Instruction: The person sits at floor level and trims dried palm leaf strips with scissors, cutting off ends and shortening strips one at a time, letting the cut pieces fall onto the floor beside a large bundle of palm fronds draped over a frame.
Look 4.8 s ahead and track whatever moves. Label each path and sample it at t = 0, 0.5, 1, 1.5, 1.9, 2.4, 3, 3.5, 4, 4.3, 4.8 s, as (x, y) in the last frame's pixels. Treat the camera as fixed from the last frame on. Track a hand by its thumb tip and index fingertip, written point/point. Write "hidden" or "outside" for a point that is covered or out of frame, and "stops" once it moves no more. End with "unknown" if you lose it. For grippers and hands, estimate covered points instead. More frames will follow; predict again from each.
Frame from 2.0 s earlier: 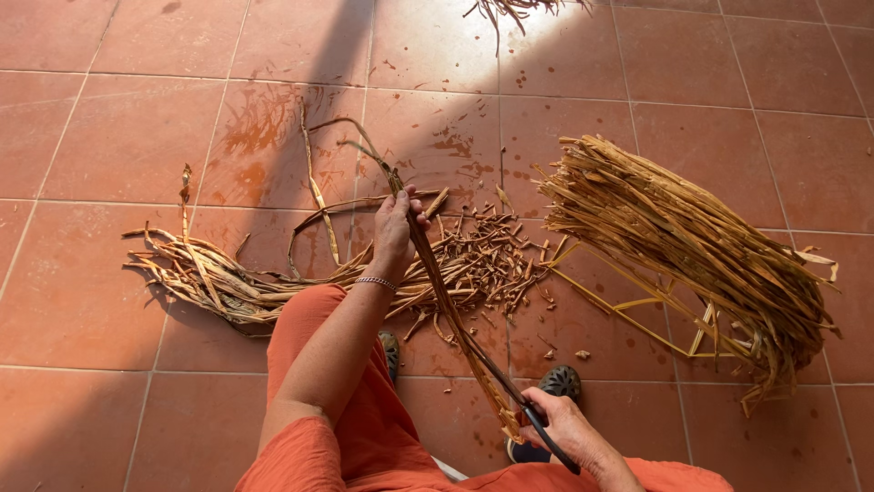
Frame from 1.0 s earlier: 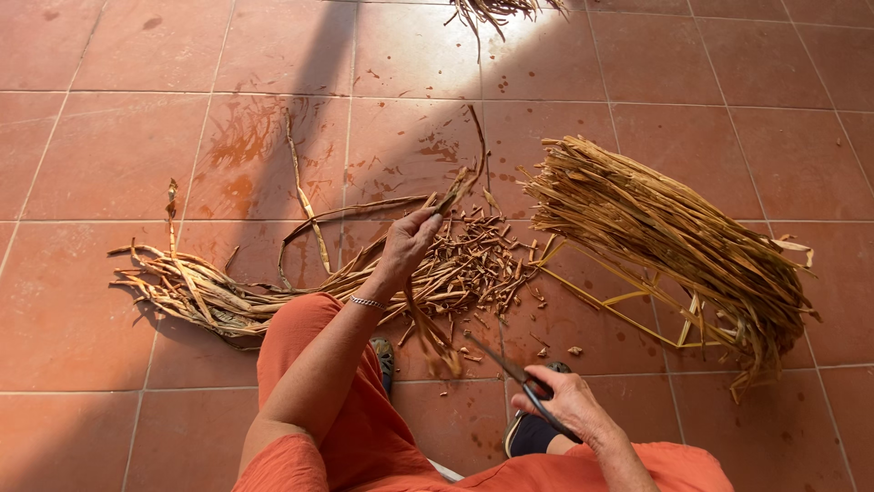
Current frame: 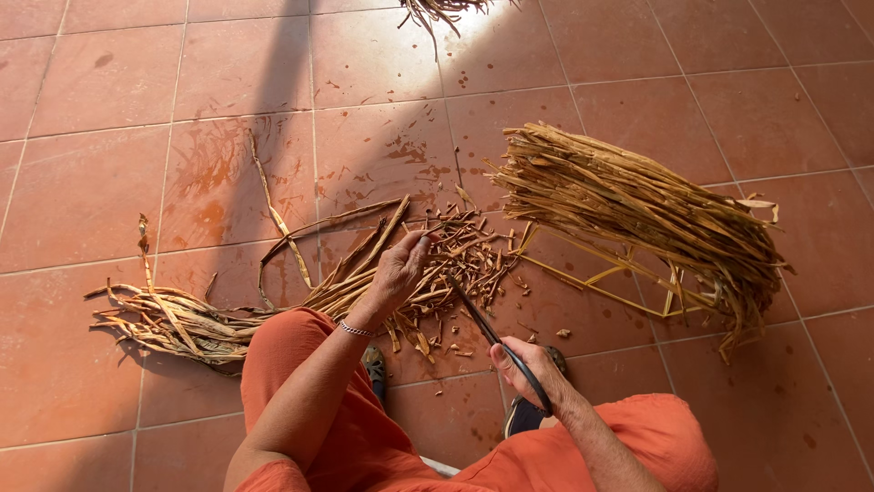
large black-handled scissors: (497, 342) (498, 319) (514, 301) (492, 326) (495, 316) (497, 314) (506, 300) (521, 280) (549, 269) (675, 267) (834, 337)
few dried palm strips with thin curled tips: (403, 280) (407, 288) (407, 296) (380, 285) (387, 289) (387, 287) (400, 291) (442, 296) (471, 298) (535, 292) (640, 316)
left hand: (427, 241)/(438, 239) (437, 253)/(444, 257) (448, 280)/(444, 266) (398, 237)/(400, 223) (416, 251)/(420, 238) (406, 242)/(410, 229) (431, 258)/(437, 248) (464, 283)/(476, 248) (503, 310)/(498, 252) (483, 333)/(490, 323) (454, 330)/(457, 327)
right hand: (491, 349)/(490, 355) (520, 324)/(483, 329) (522, 308)/(494, 317) (505, 333)/(477, 337) (494, 322)/(482, 322) (514, 318)/(477, 328) (514, 309)/(487, 321) (485, 294)/(501, 281) (507, 286)/(525, 275) (617, 262)/(643, 255) (808, 319)/(821, 317)

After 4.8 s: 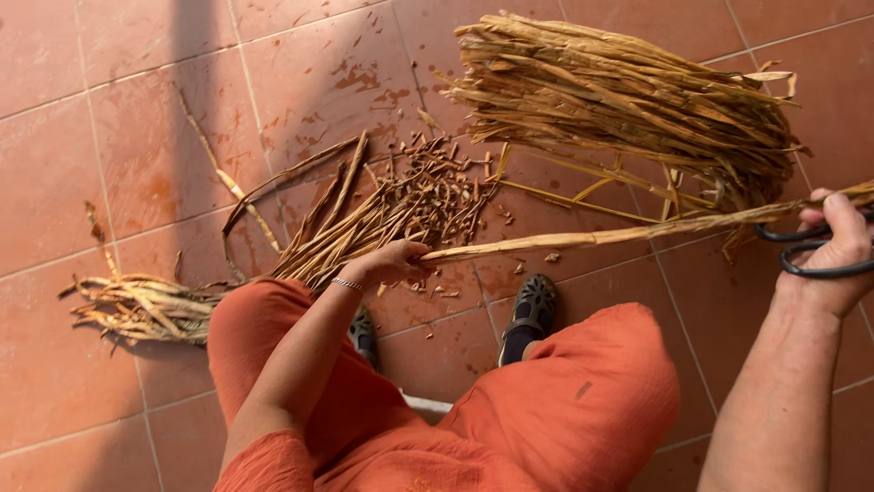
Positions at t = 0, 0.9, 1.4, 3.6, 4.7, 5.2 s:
large black-handled scissors: (854, 227) outside (854, 168) (590, 248) (544, 167) (593, 158)
few dried palm strips with thin curled tips: (628, 234) (679, 86) (642, 69) hidden hidden hidden
few dried palm strips with dark ends: (284, 176) (284, 176) (284, 176) (303, 225) (317, 48) (462, 214)
left hand: (431, 275)/(435, 271) (517, 50)/(536, 33) (487, 55)/(503, 17) (348, 210)/(336, 203) (322, 77)/(322, 78) (463, 227)/(470, 226)
right hand: (824, 210)/(840, 205) outside (812, 172)/(820, 174) (584, 260)/(562, 271) (502, 193)/(514, 169) (536, 171)/(556, 152)

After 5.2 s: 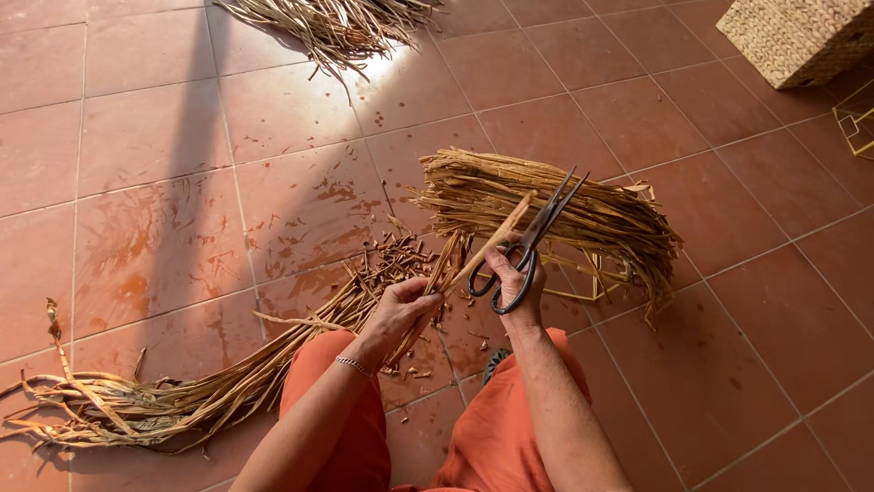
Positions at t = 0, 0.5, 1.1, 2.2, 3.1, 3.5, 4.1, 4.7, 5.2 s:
large black-handled scissors: (530, 239) (464, 251) (448, 278) (447, 289) (445, 288) (455, 284) (434, 297) (464, 277) (460, 278)
few dried palm strips with dark ends: (437, 284) (417, 282) (381, 294) (369, 297) (371, 301) (373, 302) (380, 300) stops
left hand: (438, 297)/(443, 296) (429, 272)/(434, 267) (399, 265)/(403, 267) (399, 275)/(395, 270) (399, 282)/(396, 277) (402, 285)/(400, 283) (413, 286)/(408, 290) (403, 276)/(411, 273) (405, 283)/(412, 289)
right hand: (491, 250)/(504, 237) (437, 284)/(439, 269) (447, 287)/(440, 278) (441, 300)/(441, 284) (446, 301)/(440, 291) (455, 293)/(449, 302) (441, 311)/(432, 310) (468, 289)/(451, 292) (469, 288)/(451, 290)

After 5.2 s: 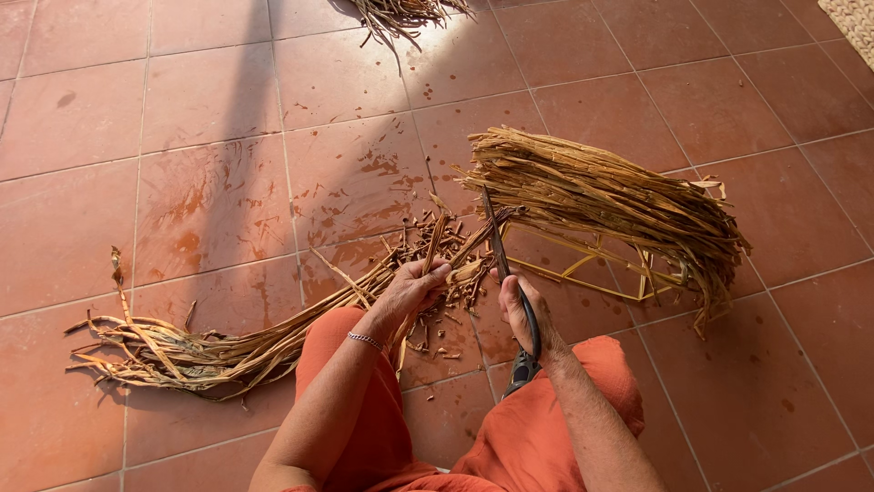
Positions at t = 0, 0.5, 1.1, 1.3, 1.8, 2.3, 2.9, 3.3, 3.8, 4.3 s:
large black-handled scissors: (503, 267) (523, 260) (530, 255) (548, 253) (536, 254) (536, 255) (523, 252) (528, 253) (604, 249) (606, 278)
few dried palm strips with dark ends: (427, 280) (429, 286) (453, 289) (457, 290) (453, 292) (466, 303) (459, 304) (455, 307) (478, 282) (448, 294)
left hand: (445, 266)/(451, 272) (446, 266)/(453, 270) (465, 282)/(473, 277) (465, 288)/(475, 284) (465, 282)/(472, 285) (477, 302)/(484, 305) (483, 309)/(484, 278) (483, 304)/(486, 295) (457, 297)/(476, 313) (369, 242)/(382, 243)
right hand: (512, 278)/(492, 277) (508, 274)/(503, 280) (498, 269)/(514, 255) (510, 263)/(528, 248) (500, 274)/(518, 257) (496, 270)/(517, 259) (482, 280)/(500, 261) (494, 276)/(506, 257) (550, 260)/(567, 247) (564, 314)/(575, 292)

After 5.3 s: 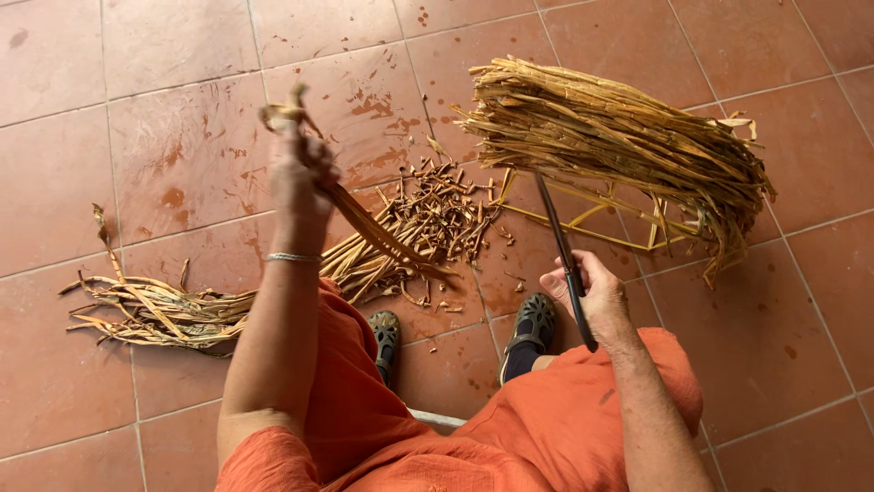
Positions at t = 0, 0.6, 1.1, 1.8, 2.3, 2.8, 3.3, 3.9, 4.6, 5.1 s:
large black-handled scissors: (565, 256) (508, 243) (496, 244) (491, 225) (490, 221) (508, 248) (491, 230) (495, 255) (513, 294) (515, 324)
few dried palm strips with dark ends: (348, 208) (379, 229) (378, 227) (386, 235) (396, 246) (383, 234) (375, 247) (355, 203) outside (785, 99)
left hand: (291, 122)/(311, 117) (398, 164)/(413, 167) (396, 169)/(400, 188) (407, 183)/(425, 188) (419, 198)/(429, 208) (400, 179)/(408, 192) (382, 195)/(396, 209) (330, 122)/(354, 111) outside (703, 115)/(786, 76)
right hand: (546, 282)/(558, 263) (527, 255)/(494, 259) (505, 246)/(483, 270) (473, 240)/(500, 241) (470, 232)/(499, 242) (479, 271)/(523, 253) (469, 249)/(512, 249) (475, 275)/(510, 275) (493, 320)/(529, 312) (524, 334)/(560, 323)

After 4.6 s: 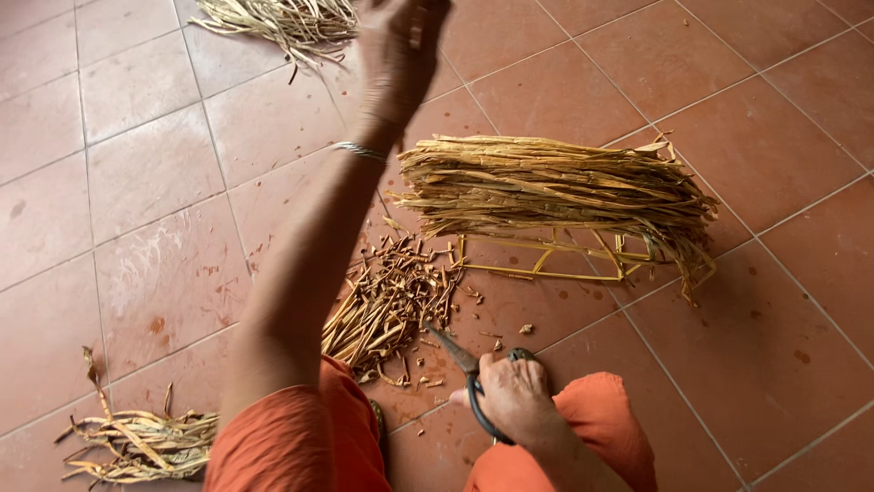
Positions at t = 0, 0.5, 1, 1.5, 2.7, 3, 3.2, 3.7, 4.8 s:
large black-handled scissors: (468, 365) (470, 399) (476, 401) (481, 402) (473, 381) (479, 385) (479, 384) (480, 388) (474, 382)
few dried palm strips with dark ends: (410, 21) (678, 124) (555, 166) (538, 159) hidden hidden hidden hidden hidden
left hand: (448, 5)/outside (611, 152)/(666, 107) (613, 183)/(626, 171) (516, 186)/(524, 176) (362, 334)/(359, 332) (388, 331)/(382, 320) (394, 320)/(389, 311) (376, 323)/(376, 317) (359, 337)/(345, 329)
right hand: (452, 397)/(490, 379) (481, 409)/(519, 387) (515, 407)/(551, 388) (493, 425)/(523, 395) (467, 416)/(497, 384) (470, 421)/(502, 392) (472, 420)/(500, 386) (473, 423)/(499, 387) (471, 419)/(496, 377)

